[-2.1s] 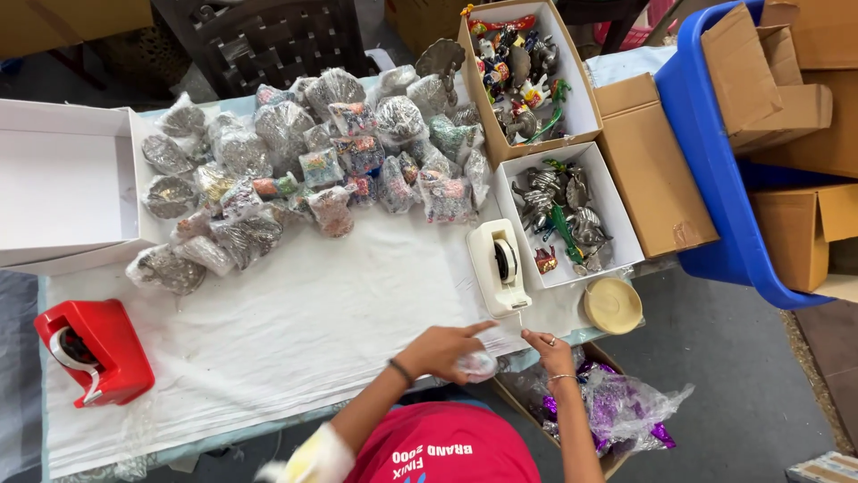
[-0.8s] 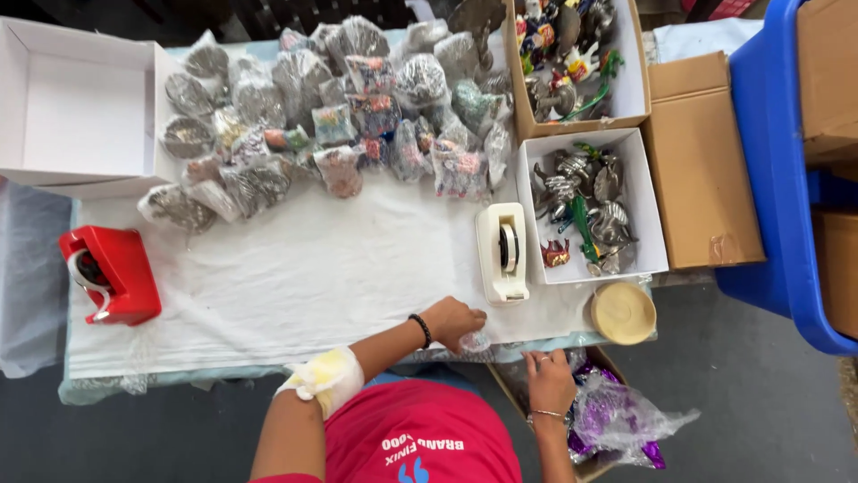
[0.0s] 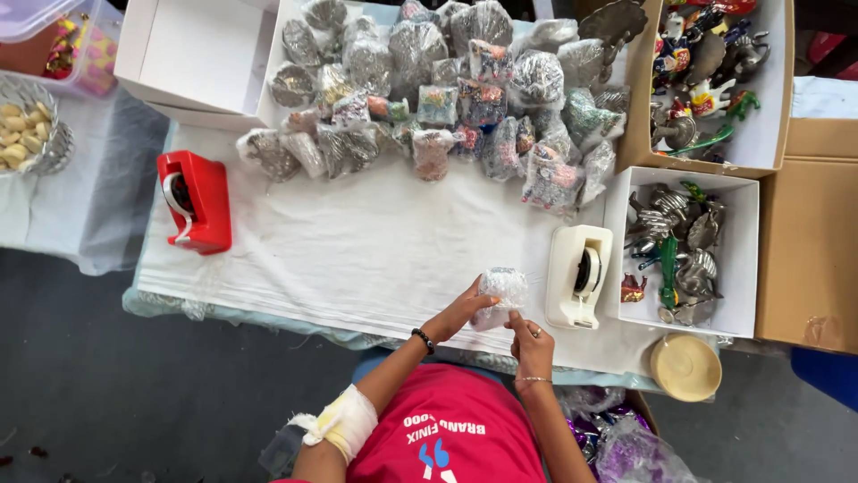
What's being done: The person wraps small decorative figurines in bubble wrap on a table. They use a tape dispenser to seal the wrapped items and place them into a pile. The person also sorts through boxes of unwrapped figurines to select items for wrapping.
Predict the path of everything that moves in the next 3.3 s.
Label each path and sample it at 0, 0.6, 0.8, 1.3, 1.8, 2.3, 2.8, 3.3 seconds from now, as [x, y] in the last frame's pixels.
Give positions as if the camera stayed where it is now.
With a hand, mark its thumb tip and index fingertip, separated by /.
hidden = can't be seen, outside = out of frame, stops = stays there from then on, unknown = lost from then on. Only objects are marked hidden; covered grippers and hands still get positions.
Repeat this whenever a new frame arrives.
bubble-wrapped figurine: [499, 295] [430, 266] [422, 256] [400, 238] [404, 181] [375, 68] stops
left hand: [495, 300]/[498, 279] [427, 261]/[434, 249] [405, 235]/[428, 241] [371, 214]/[408, 219] [391, 176]/[401, 172] [353, 71]/[357, 80] [354, 89]/[324, 73] [439, 281]/[437, 257]
right hand: [517, 312]/[508, 326] [436, 270]/[448, 304] [421, 274]/[442, 297] [424, 262]/[402, 241] [429, 240]/[446, 220] [416, 251]/[434, 225] [412, 258]/[430, 231] [496, 173]/[495, 162]

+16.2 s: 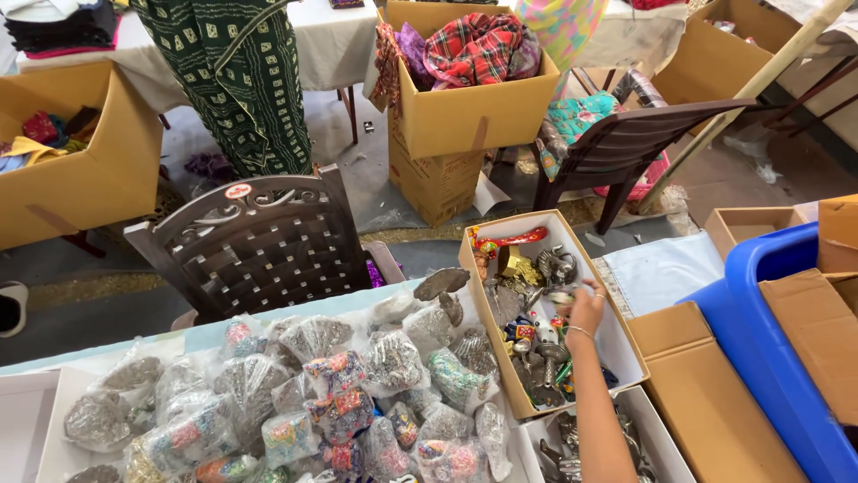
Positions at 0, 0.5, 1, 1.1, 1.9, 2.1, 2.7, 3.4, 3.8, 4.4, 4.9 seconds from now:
orange painted elephant figurine: hidden hidden hidden hidden [575, 394] [575, 394] [575, 394] [575, 394] [575, 394] [567, 361] [560, 335]
right hand: [571, 289]/[579, 283] [518, 331]/[536, 309] [513, 341]/[534, 344] [529, 332]/[549, 341] outside outside outside outside [603, 353]/[596, 351] [558, 342]/[574, 322] [582, 333]/[579, 328]

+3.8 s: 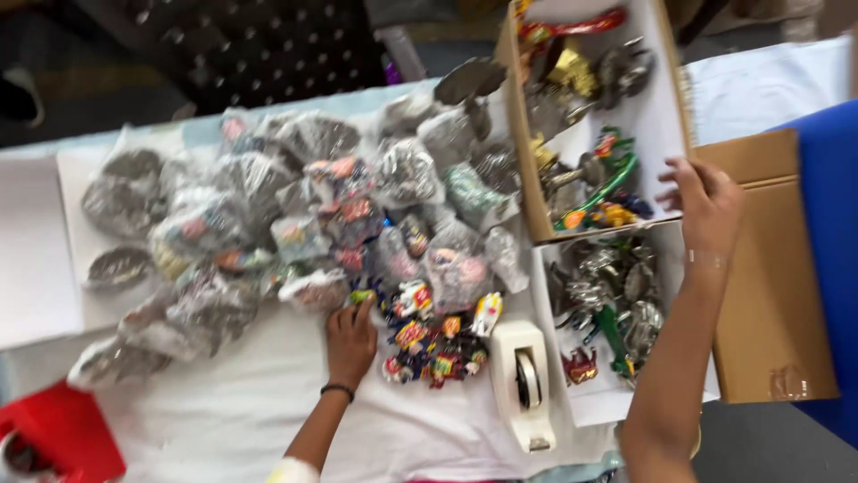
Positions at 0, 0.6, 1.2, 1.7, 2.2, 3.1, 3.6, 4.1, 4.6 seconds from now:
orange painted elephant figurine: [613, 215] [613, 182] [614, 154] [554, 141] [554, 141] [554, 141] [569, 138] [584, 135] [432, 321]
right hand: [665, 177]/[655, 174] [607, 162]/[633, 140] [640, 154]/[638, 147] [574, 168]/[587, 127] [606, 117]/[615, 104] [591, 122]/[600, 108] [527, 156]/[517, 119] [564, 166]/[586, 128] [438, 360]/[428, 334]

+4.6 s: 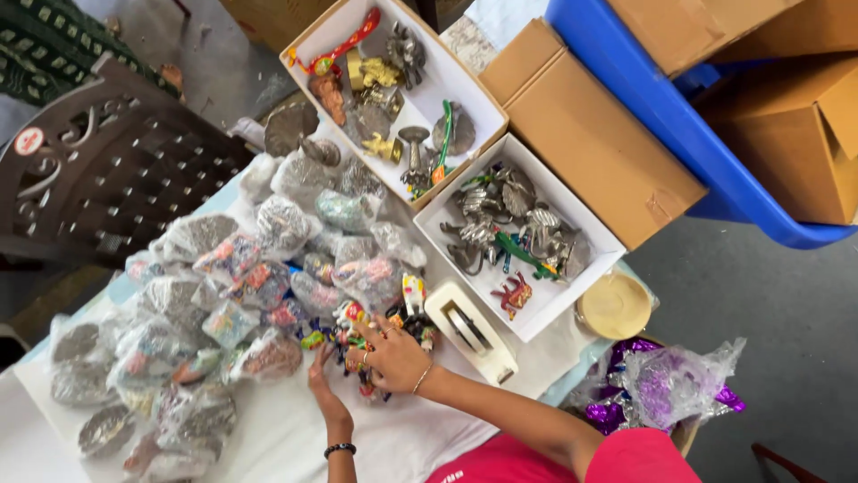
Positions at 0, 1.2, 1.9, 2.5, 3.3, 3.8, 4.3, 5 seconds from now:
orange painted elephant figurine: [354, 342] [377, 345] stops
teal painted elephant figurine: hidden [508, 248] [513, 265] [402, 287] [364, 471] [337, 437] [302, 460] [252, 465]
small white painted figurine: hidden hidden hidden hidden hidden [440, 336] [381, 427] [337, 425]
long green peacock ornament: [524, 255] hidden [535, 361] [513, 355] stops
left hand: [315, 368]/[322, 346] [359, 401]/[338, 381] [429, 375]/[408, 341] [431, 311]/[401, 280] outside/[357, 465] [342, 446]/[337, 432] [302, 477]/[299, 458] [296, 466]/[223, 466]
right hand: [375, 371]/[351, 353] [522, 265]/[520, 243] [515, 289]/[519, 265] [506, 243]/[505, 211] [523, 299]/[507, 275] [435, 352]/[430, 324] [388, 481]/[364, 451] [276, 467]/[266, 449]

